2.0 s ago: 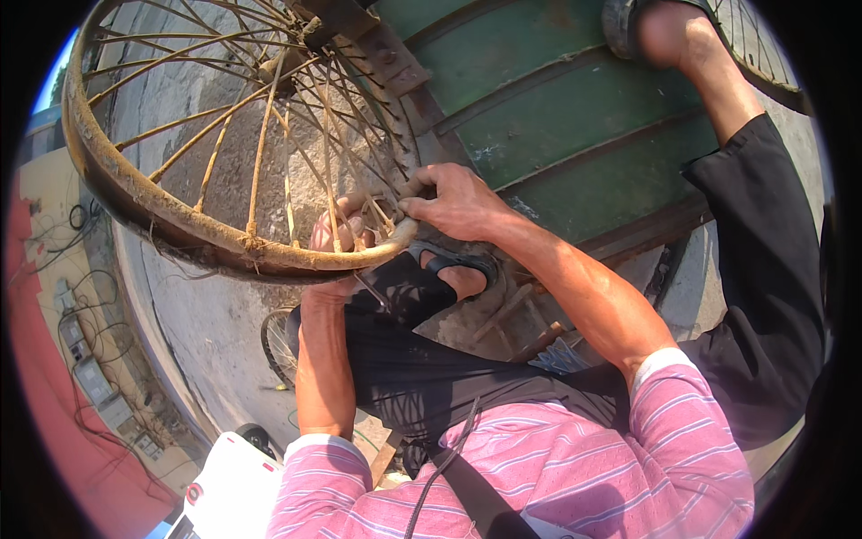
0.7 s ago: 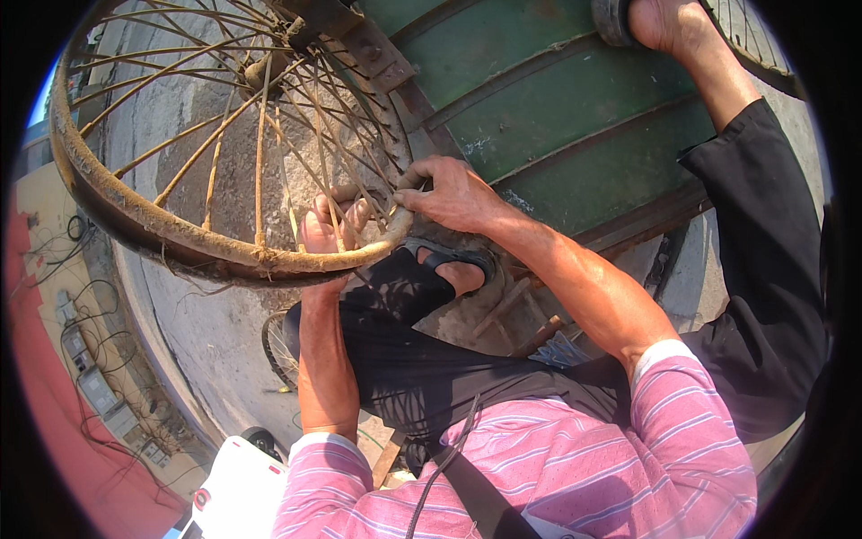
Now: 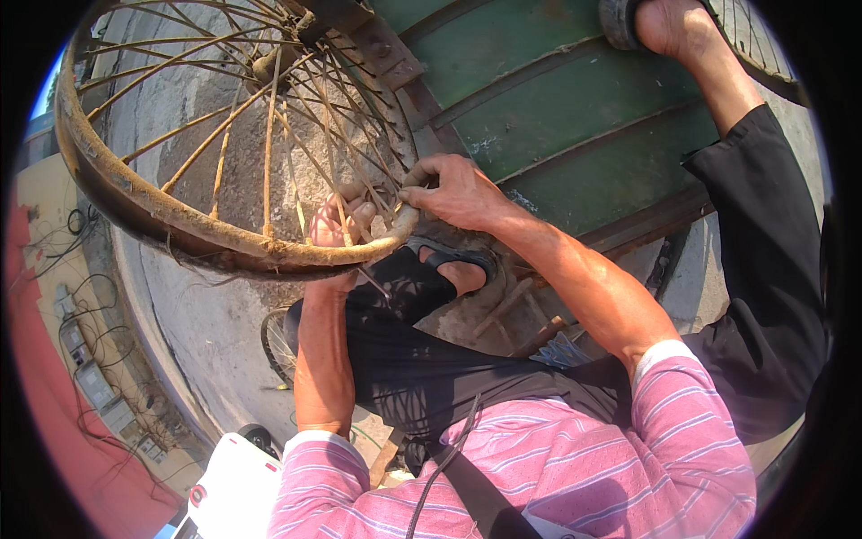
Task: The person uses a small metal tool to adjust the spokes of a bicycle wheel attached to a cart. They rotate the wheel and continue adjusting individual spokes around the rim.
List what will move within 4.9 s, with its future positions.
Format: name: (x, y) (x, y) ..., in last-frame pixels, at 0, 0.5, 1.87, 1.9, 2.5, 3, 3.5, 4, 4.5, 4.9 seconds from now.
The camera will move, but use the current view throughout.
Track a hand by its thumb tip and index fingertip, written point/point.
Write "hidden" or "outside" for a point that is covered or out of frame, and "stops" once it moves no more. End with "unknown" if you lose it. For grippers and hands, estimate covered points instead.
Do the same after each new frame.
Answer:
left hand: (368, 205)/(365, 187) (369, 207)/(369, 181) (363, 189)/(373, 179) (362, 189)/(373, 180) (359, 177)/(373, 178) (363, 179)/(362, 186) (364, 180)/(362, 181) (359, 180)/(364, 180) (363, 178)/(358, 182) (354, 181)/(360, 186)
right hand: (404, 195)/(413, 189) (406, 196)/(414, 189) (389, 189)/(385, 177) (390, 190)/(385, 175) (407, 178)/(404, 163) (403, 183)/(401, 167) stops

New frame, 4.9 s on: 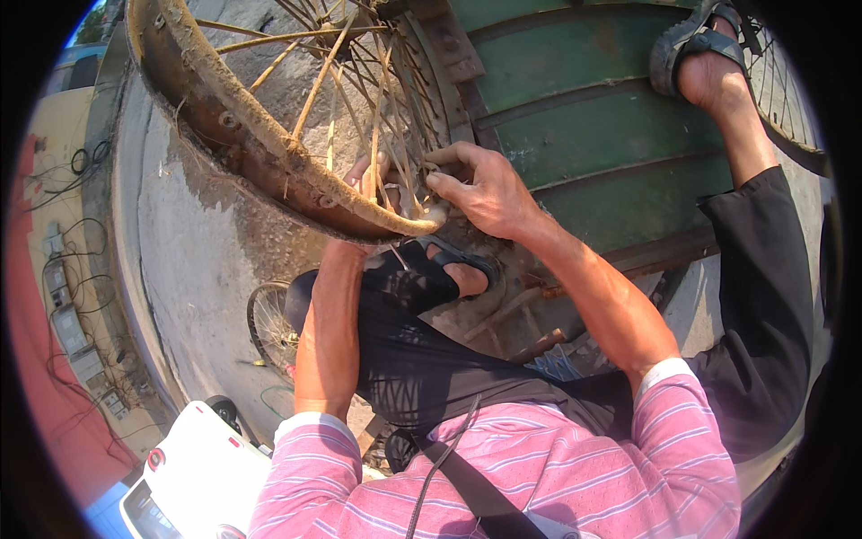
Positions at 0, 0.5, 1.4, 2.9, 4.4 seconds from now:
slim metal wrench: (392, 247) hidden hidden hidden (404, 190)
left hand: (390, 163)/(394, 170) (427, 197)/(424, 187) (422, 185)/(416, 188) (279, 113)/(320, 107) (390, 195)/(383, 192)
right hand: (432, 180)/(434, 160) (433, 184)/(435, 160) (431, 181)/(430, 167) (430, 170)/(435, 184) (425, 175)/(439, 189)

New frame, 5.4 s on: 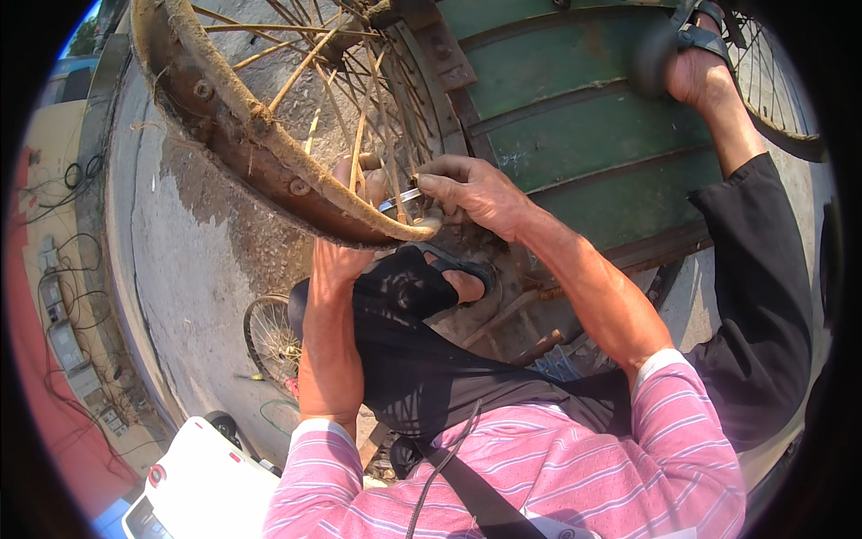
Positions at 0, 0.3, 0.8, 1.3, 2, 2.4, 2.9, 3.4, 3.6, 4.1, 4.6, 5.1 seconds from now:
rusty spoked wheel: (292, 97) (294, 99) (296, 102) (310, 103) (310, 92) (339, 92) (372, 86) (341, 92) (324, 93) (311, 95) stops
slim metal wrench: (396, 201) (398, 200) (395, 201) hidden hidden (347, 180) (336, 161) hidden hidden hidden hidden (388, 170)
left hand: (389, 179)/(382, 171) (375, 173)/(381, 174) (385, 178)/(392, 179) (431, 180)/(425, 166) (340, 162)/(346, 173) (333, 147)/(343, 153) (319, 148)/(332, 164) (367, 165)/(376, 149) (391, 173)/(394, 158) (402, 188)/(413, 174) (403, 197)/(418, 178) (393, 188)/(400, 171)
right hand: (419, 183)/(421, 182) (420, 181)/(420, 182) (415, 186)/(423, 187) (417, 189)/(434, 182) (400, 196)/(419, 182) (402, 189)/(424, 188) (414, 185)/(440, 174) (431, 190)/(447, 191) (431, 186)/(444, 195) (419, 197)/(431, 195) (414, 203)/(421, 196) (414, 203)/(426, 174)

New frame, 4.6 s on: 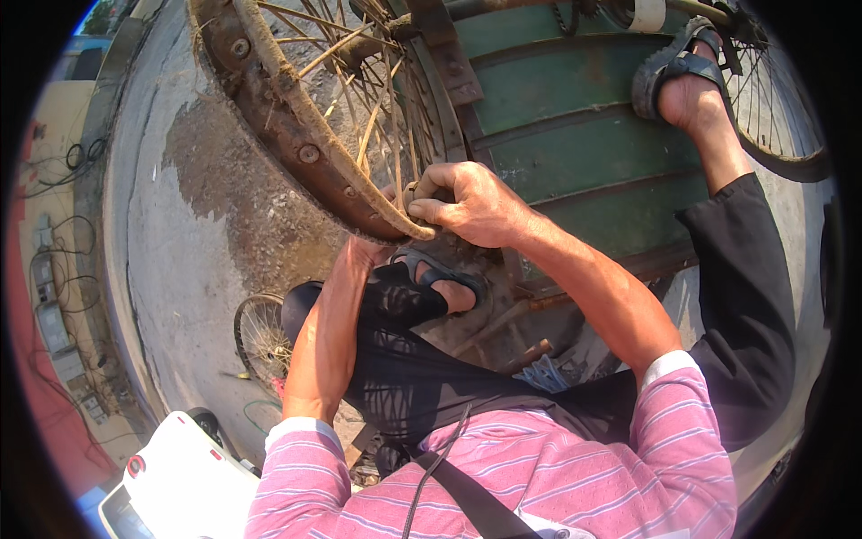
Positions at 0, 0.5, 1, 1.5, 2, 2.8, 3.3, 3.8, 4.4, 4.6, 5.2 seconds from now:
slim metal wrench: hidden (393, 176) (398, 176) (404, 176) (447, 204) (508, 246) (545, 262) hidden hidden hidden hidden
left hand: (407, 202)/(421, 186) (397, 193)/(405, 178) (397, 199)/(401, 180) (405, 189)/(405, 188) (388, 176)/(398, 185) (497, 263)/(500, 253) (542, 272)/(556, 246) (413, 237)/(411, 224) (412, 194)/(409, 186) (414, 188)/(408, 184) (415, 189)/(408, 178)
right hand: (417, 208)/(424, 201) (418, 207)/(430, 181) (421, 209)/(427, 187) (417, 206)/(438, 191) (424, 180)/(429, 209) (427, 184)/(438, 203) (423, 183)/(434, 197) (423, 185)/(429, 203) (430, 196)/(431, 197) (432, 209)/(432, 200) (428, 184)/(433, 202)

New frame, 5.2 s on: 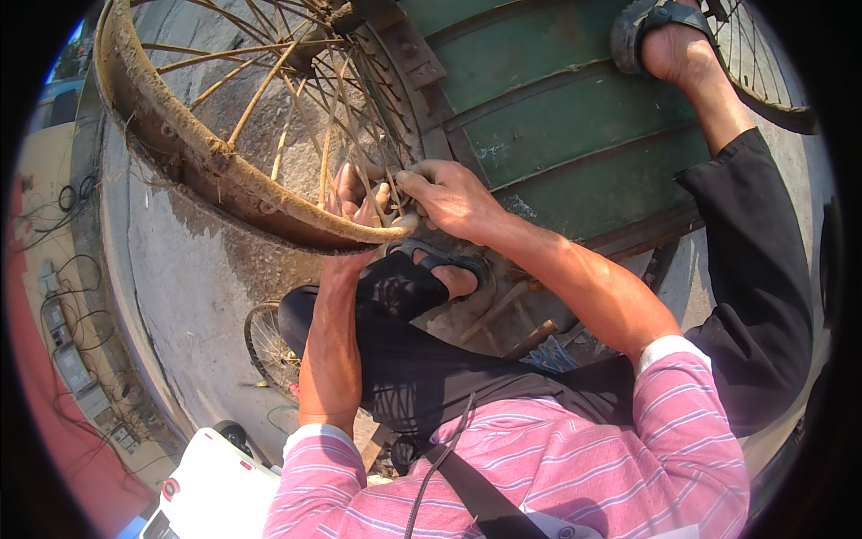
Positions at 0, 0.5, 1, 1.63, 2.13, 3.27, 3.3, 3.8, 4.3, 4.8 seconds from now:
small ring-shaped spoke key: (392, 194) (391, 195) (387, 197) (385, 198) (382, 192) (365, 199) (364, 199) (378, 202) stops
right hand: (400, 177)/(410, 194) (402, 178)/(410, 192) (397, 179)/(405, 193) (393, 176)/(412, 196) (417, 182)/(415, 220) (416, 194)/(410, 222) stops

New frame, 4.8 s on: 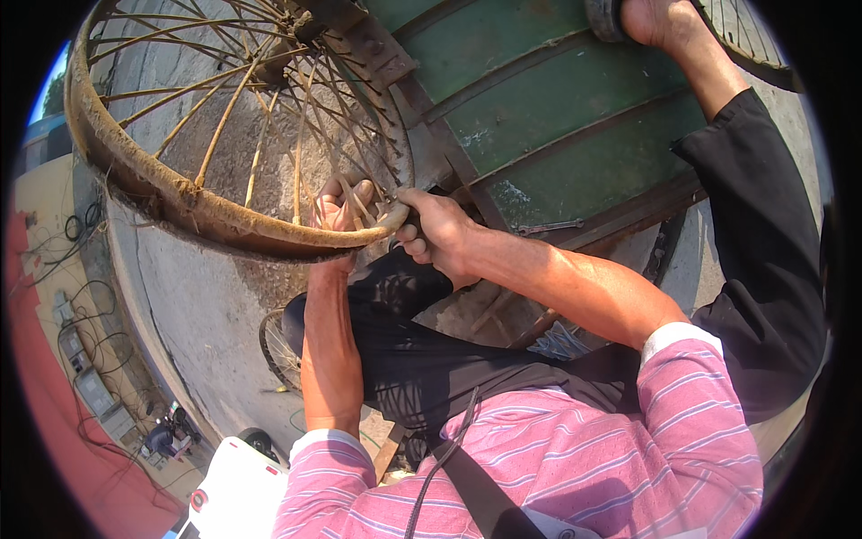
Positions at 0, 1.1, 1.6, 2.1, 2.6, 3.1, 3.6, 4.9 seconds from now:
small ring-shaped spoke key: (365, 199) (369, 184) (368, 195) (375, 206) (378, 190) (373, 188) (368, 189) (335, 198)
left hand: (362, 180)/(369, 181) (365, 183)/(372, 169) (366, 188)/(374, 168) (373, 197)/(371, 168) (377, 196)/(378, 172) (371, 190)/(370, 176) (365, 200)/(368, 169) (348, 203)/(335, 180)
right hand: (400, 190)/(397, 218) (398, 191)/(396, 221) (397, 193)/(395, 225) (399, 191)/(400, 226) (394, 194)/(408, 180) (382, 202)/(388, 197) (381, 202)/(383, 190) (407, 186)/(413, 183)

